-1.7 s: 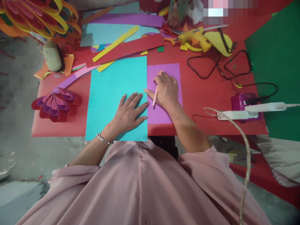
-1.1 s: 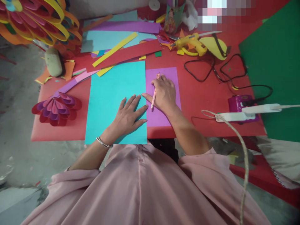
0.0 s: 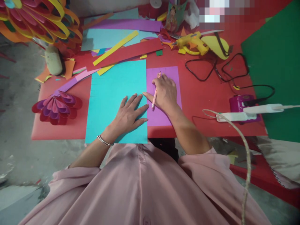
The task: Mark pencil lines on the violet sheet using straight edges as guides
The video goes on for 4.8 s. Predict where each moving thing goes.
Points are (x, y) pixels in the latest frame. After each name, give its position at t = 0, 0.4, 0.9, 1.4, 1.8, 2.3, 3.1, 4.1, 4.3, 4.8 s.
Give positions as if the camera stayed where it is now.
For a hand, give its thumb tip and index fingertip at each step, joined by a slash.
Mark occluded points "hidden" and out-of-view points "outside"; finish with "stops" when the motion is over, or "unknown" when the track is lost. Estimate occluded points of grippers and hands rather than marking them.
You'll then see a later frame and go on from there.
pink pencil: (156, 92) (155, 92) (155, 93) (156, 91) (156, 90) (156, 91) (156, 93) (156, 93) (163, 91) (160, 76)
left hand: (148, 120)/(148, 106) (147, 119)/(148, 106) (147, 119)/(148, 105) (148, 120)/(148, 106) (148, 120)/(148, 106) (148, 119)/(148, 106) (145, 104)/(147, 81) (142, 109)/(149, 77) (142, 109)/(149, 77) (142, 107)/(147, 75)
right hand: (145, 92)/(151, 82) (145, 90)/(152, 83) (147, 89)/(151, 83) (145, 91)/(151, 83) (145, 91)/(151, 83) (145, 90)/(151, 84) (144, 91)/(151, 84) (145, 90)/(151, 83) (154, 77)/(151, 75) (150, 68)/(150, 71)

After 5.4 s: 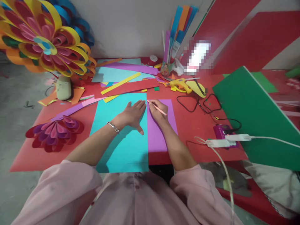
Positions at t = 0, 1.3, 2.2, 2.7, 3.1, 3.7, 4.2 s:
pink pencil: (157, 108) (157, 108) (157, 109) (157, 110) (156, 112) (157, 122) (158, 127)
right hand: (150, 103)/(148, 103) (150, 103)/(147, 104) (149, 103)/(148, 104) (149, 104)/(147, 104) (150, 106)/(148, 107) (150, 114)/(148, 114) (150, 119)/(148, 119)

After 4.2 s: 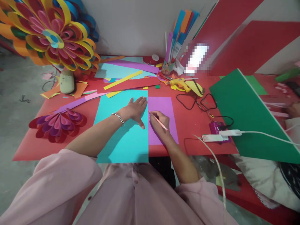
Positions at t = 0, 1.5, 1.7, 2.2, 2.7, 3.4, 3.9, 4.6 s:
pink pencil: (158, 121) (162, 171) (162, 169) (159, 153) (156, 115) (151, 114) (158, 113) (157, 113)
left hand: (143, 129)/(149, 102) (146, 129)/(150, 101) (146, 129)/(151, 100) (145, 130)/(150, 101) (144, 130)/(150, 102) (145, 128)/(148, 103) (144, 131)/(145, 108) (148, 131)/(147, 108)
right hand: (151, 114)/(149, 114) (153, 155)/(150, 152) (153, 156)/(151, 152) (152, 140)/(149, 140) (150, 110)/(148, 110) (148, 109)/(148, 104) (153, 109)/(152, 105) (151, 110)/(152, 104)

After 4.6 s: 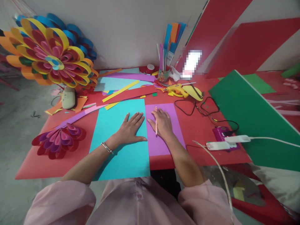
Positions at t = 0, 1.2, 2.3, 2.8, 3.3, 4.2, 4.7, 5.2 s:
large turquoise sheet: (120, 137) (120, 137) (122, 131) stops
left hand: (147, 141)/(146, 117) (146, 140)/(146, 117) (146, 139)/(146, 117) (145, 139)/(146, 117) (144, 140)/(146, 117) (145, 152)/(149, 133) (146, 176)/(152, 162) (142, 173)/(152, 162)
right hand: (149, 118)/(151, 112) (147, 120)/(151, 112) (147, 119)/(150, 112) (146, 121)/(150, 111) (145, 120)/(150, 111) (144, 123)/(150, 112) stops

